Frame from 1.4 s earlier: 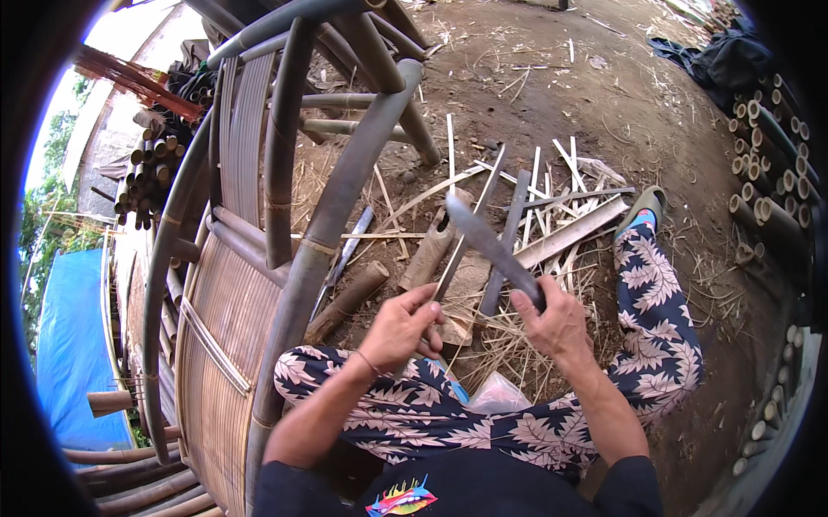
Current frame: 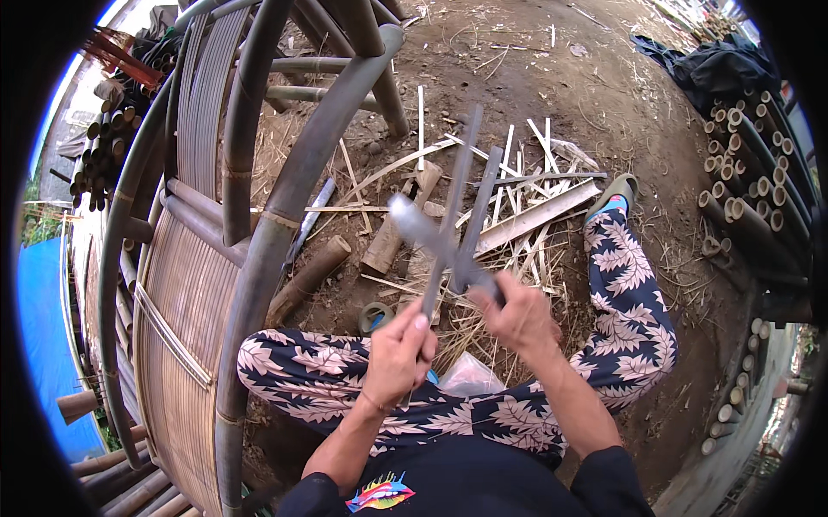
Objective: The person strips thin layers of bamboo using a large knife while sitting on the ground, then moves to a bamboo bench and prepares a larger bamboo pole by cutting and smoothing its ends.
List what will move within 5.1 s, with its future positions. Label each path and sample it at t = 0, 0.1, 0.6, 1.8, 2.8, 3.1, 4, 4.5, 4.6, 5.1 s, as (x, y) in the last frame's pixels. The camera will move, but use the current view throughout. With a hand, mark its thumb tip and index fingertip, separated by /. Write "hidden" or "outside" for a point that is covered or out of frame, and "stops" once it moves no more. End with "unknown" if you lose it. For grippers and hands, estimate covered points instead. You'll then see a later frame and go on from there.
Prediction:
large knife: (450, 255) (493, 219) (476, 232) (443, 289) (486, 234) (548, 214) (482, 281) (453, 285) (476, 249) (451, 278)
long flat bamboo strip: (441, 256) (455, 284) (416, 266) (449, 247) (409, 349) (463, 306) (444, 309) (442, 294) (452, 288) (425, 289)
left hand: (425, 319)/(427, 296) (422, 367)/(430, 342) (390, 346)/(417, 328) (429, 302)/(444, 294) (441, 288)/(449, 267) (439, 336)/(457, 328) (409, 376)/(416, 353) (435, 317)/(444, 295) (432, 339)/(443, 314) (400, 330)/(431, 311)
right hand: (470, 294)/(501, 297) (503, 255)/(530, 269) (506, 268)/(529, 272) (466, 314)/(497, 302) (468, 248)/(469, 263) (526, 213)/(529, 234) (518, 272)/(542, 271) (471, 319)/(503, 306) (495, 283)/(523, 282) (484, 298)/(511, 289)

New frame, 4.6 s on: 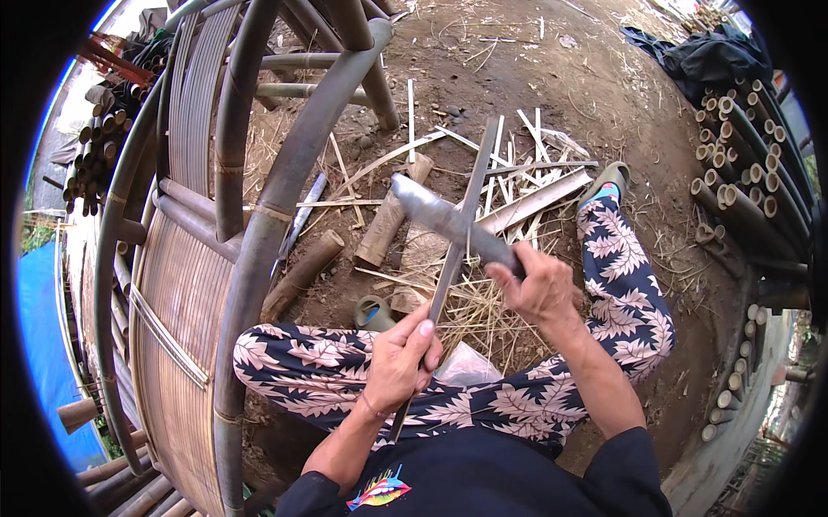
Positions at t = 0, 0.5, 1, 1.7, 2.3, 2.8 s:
large knife: (471, 237) (447, 266) (425, 296) (540, 185) (460, 230) (605, 155)
long flat bamboo strip: (448, 275) (421, 277) (428, 275) (433, 320) (434, 281) (190, 361)
left hand: (429, 327)/(439, 302) (397, 318)/(427, 299) (400, 326)/(427, 303) (392, 374)/(422, 354) (417, 325)/(433, 308) (194, 380)/(213, 374)
right hand: (491, 269)/(519, 269) (480, 284)/(507, 276) (458, 313)/(494, 294) (531, 209)/(544, 231) (481, 265)/(513, 262) (597, 172)/(587, 195)

